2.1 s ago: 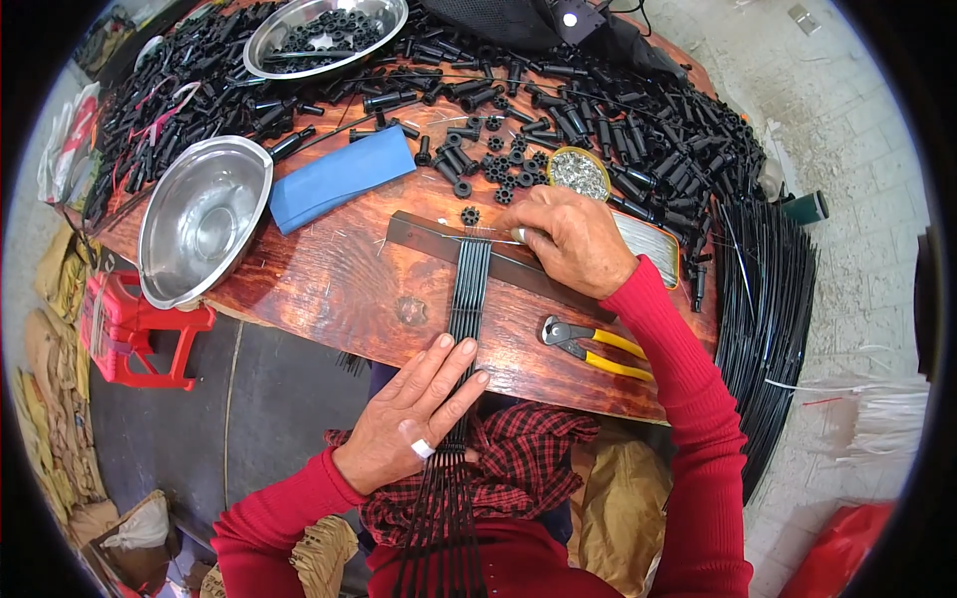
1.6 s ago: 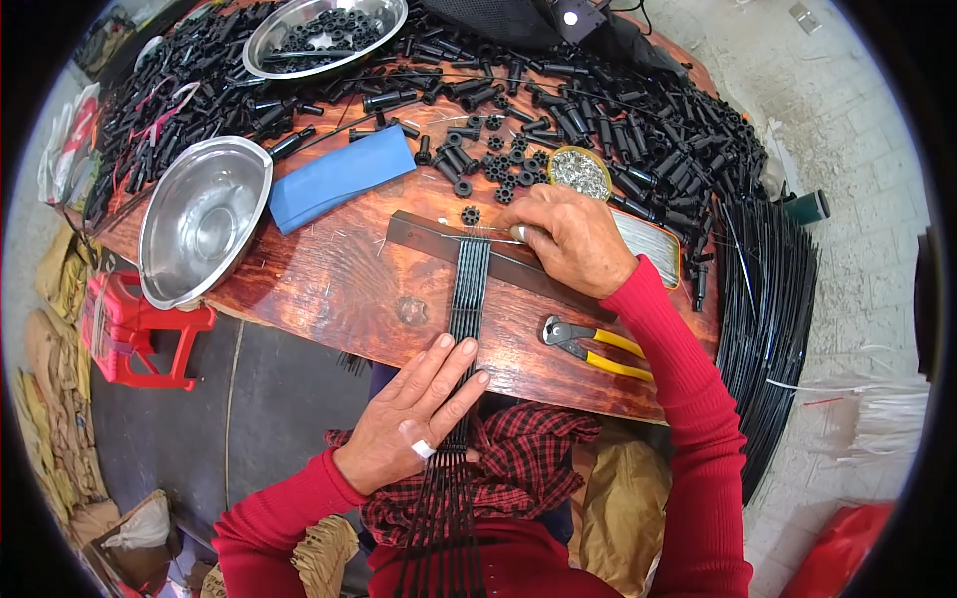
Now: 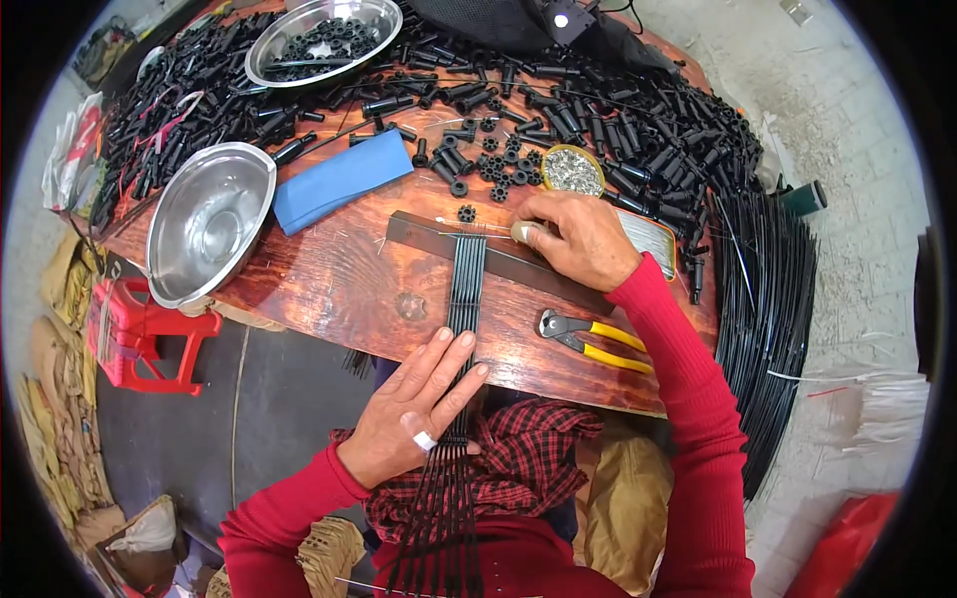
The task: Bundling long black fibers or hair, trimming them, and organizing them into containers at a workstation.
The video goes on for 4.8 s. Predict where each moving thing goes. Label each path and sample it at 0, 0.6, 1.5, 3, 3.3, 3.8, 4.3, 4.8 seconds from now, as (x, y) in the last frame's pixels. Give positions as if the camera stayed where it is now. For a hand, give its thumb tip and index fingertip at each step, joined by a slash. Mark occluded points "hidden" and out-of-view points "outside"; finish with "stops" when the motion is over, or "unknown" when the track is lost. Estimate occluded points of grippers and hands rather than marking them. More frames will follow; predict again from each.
bundle of long black ribs: (453, 423) (451, 413) (469, 379) (561, 463) (515, 453) (485, 519) (461, 518) (416, 445)
left hand: (482, 445)/(486, 367) (477, 444)/(482, 365) (434, 327)/(492, 296) (488, 507)/(495, 497) (427, 541)/(431, 530) (432, 553)/(433, 541) (420, 542)/(420, 524) outside/(439, 584)
right hand: (525, 229)/(529, 222) (525, 249)/(524, 225) (465, 491)/(456, 472) (786, 267)/(752, 258) (660, 474)/(652, 457) (484, 551)/(502, 521) (467, 526)/(494, 525) (419, 463)/(453, 466)

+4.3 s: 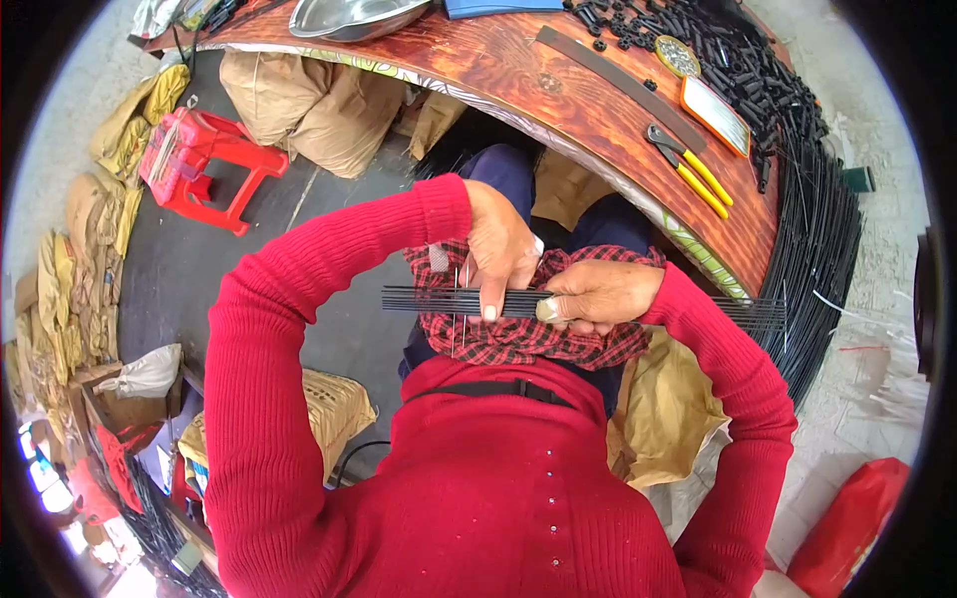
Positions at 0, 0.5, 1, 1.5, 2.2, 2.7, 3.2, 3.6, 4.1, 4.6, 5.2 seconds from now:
bundle of long black ribs: (538, 305) (556, 140) outside (647, 92) (651, 122) (660, 122) (633, 124) (694, 142) (673, 196) (617, 348) (622, 364)
thin silver wire: hidden hidden hidden (636, 71) (642, 108) (646, 107) (650, 106) (653, 106) (656, 105) (659, 192) (655, 207)
left hand: (487, 324)/(486, 314) (493, 367)/(524, 334) outside (674, 109)/(672, 132) (686, 120)/(679, 134) (683, 124)/(685, 134) (664, 120)/(663, 132) (704, 150)/(707, 168) (692, 121)/(691, 144) (687, 223)/(684, 245) (676, 235)/(677, 255)
right hand: (545, 311)/(568, 326) (558, 150)/(575, 188) (583, 17)/(556, 33) (619, 154)/(596, 150) (635, 175)/(593, 174) (665, 189)/(674, 164) (728, 109)/(725, 83) (721, 101)/(700, 100) (759, 183)/(753, 162) (743, 245)/(736, 217) (704, 242)/(706, 245)

